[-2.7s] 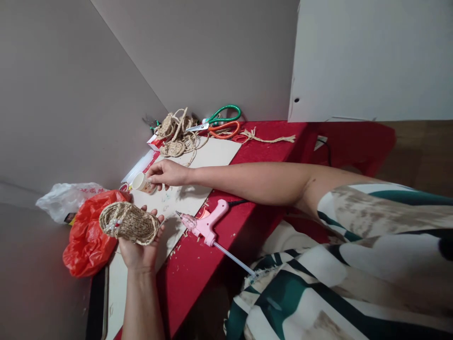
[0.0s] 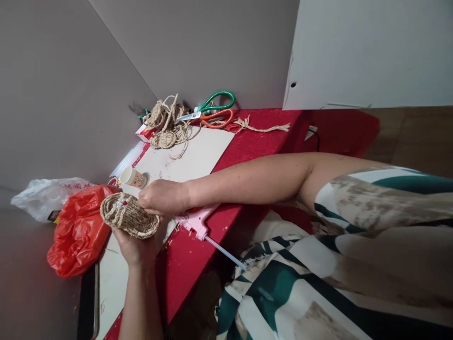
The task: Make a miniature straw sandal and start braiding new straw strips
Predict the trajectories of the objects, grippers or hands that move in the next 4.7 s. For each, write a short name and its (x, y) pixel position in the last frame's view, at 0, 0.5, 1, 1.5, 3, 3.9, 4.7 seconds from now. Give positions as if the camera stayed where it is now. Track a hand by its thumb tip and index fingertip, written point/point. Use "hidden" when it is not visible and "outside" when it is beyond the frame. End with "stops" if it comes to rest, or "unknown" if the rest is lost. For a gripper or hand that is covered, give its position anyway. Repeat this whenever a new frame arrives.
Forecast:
miniature straw sandal with red bead: (130, 215) (132, 210) (134, 211) (130, 213) (133, 195) (135, 212) (129, 216)
right hand: (145, 210)/(148, 211) (147, 204)/(145, 207) (148, 206)/(144, 195) (148, 206)/(151, 202) (139, 194)/(149, 196) (142, 210)/(146, 214) (143, 210)/(150, 216)

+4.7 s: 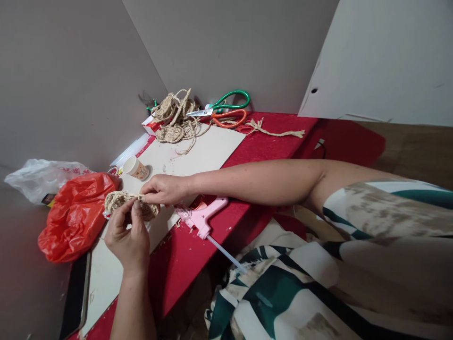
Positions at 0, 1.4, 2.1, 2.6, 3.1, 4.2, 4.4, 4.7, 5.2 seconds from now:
miniature straw sandal with red bead: (130, 205) (129, 197) (118, 210) (107, 213) (124, 210) (135, 185) (140, 175) (160, 161) (165, 160)
left hand: (139, 205)/(136, 200) (76, 232)/(101, 232) (80, 214)/(111, 191) (73, 218)/(107, 196) (102, 210)/(121, 196) (125, 200)/(135, 194) (123, 205)/(133, 201) (122, 207)/(134, 202) (138, 202)/(139, 199)
right hand: (145, 200)/(152, 207) (141, 194)/(143, 199) (133, 210)/(136, 212) (140, 177)/(143, 180) (139, 182)/(149, 189) (143, 185)/(148, 184) (146, 175)/(151, 176) (159, 158)/(166, 155) (145, 192)/(142, 187)

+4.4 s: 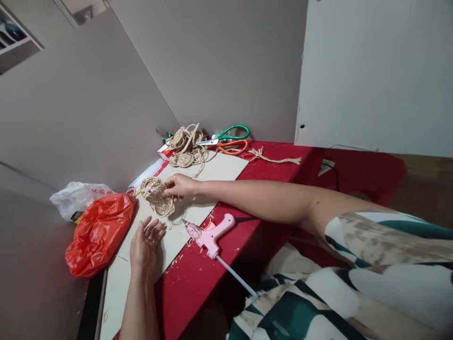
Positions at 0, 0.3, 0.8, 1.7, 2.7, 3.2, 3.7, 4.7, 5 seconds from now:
miniature straw sandal with red bead: (157, 195) (174, 183) (179, 183) stops
left hand: (142, 222)/(150, 219) (140, 224)/(151, 220) (155, 220)/(155, 217) (168, 207)/(166, 204) (151, 196)/(150, 191) unknown
right hand: (162, 196)/(166, 197) (174, 180)/(180, 178) (161, 211)/(159, 207) (163, 210)/(167, 207) (177, 145)/(184, 150) (168, 185)/(178, 188) (175, 184)/(176, 184) (173, 181)/(176, 183) (178, 176)/(182, 178)

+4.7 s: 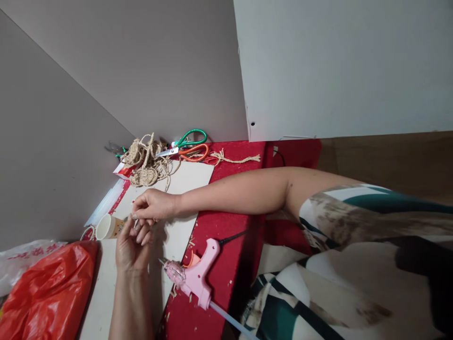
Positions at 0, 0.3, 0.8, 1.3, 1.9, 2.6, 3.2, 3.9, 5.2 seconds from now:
straw sandal with pearl strap: hidden hidden hidden hidden hidden (127, 164) (121, 140) (137, 207) (120, 206)
straw sandal with pearl strap: hidden hidden hidden hidden hidden hidden (121, 146) (138, 212) (146, 216)
woven straw soles with loose twine: (146, 176) (146, 176) (146, 176) (140, 179) (129, 185) stops
left hand: (134, 217)/(133, 222) (138, 216)/(138, 222) (119, 232)/(113, 229) (127, 227)/(131, 225) (125, 226)/(131, 238) (148, 220)/(151, 223) (151, 222)/(153, 226) (140, 221)/(141, 218) (114, 230)/(114, 224)
right hand: (135, 217)/(138, 220) (140, 209)/(144, 211) (143, 170)/(148, 179) unknown

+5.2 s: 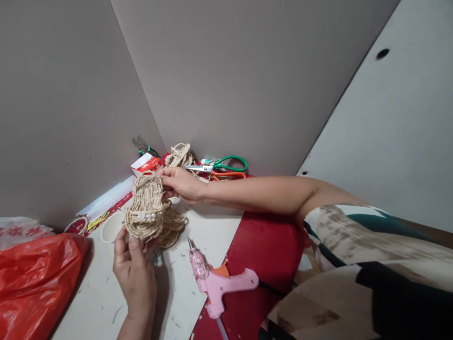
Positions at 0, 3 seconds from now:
straw sandal with pearl strap: (147, 206) (134, 296)
straw sandal with pearl strap: (170, 227) (149, 269)
left hand: (134, 232)/(129, 223) (114, 274)/(119, 273)
right hand: (152, 180)/(158, 182) (160, 271)/(166, 264)

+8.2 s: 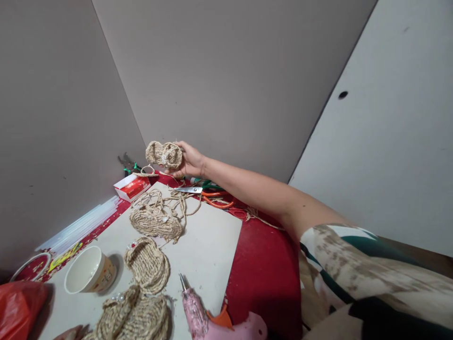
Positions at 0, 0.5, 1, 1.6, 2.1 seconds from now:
straw sandal with pearl strap: (142, 314) (142, 314) (142, 314) (143, 322) (150, 321)
small straw sandal with twine loop: (164, 155) (165, 169) (158, 175) stops
woven straw soles with loose twine: (157, 219) (157, 219) (157, 220) (145, 216) (133, 223)
right hand: (173, 145)/(161, 160) (176, 154)/(166, 173) (160, 211)/(157, 199) (141, 232)/(145, 215) (139, 243)/(147, 234)

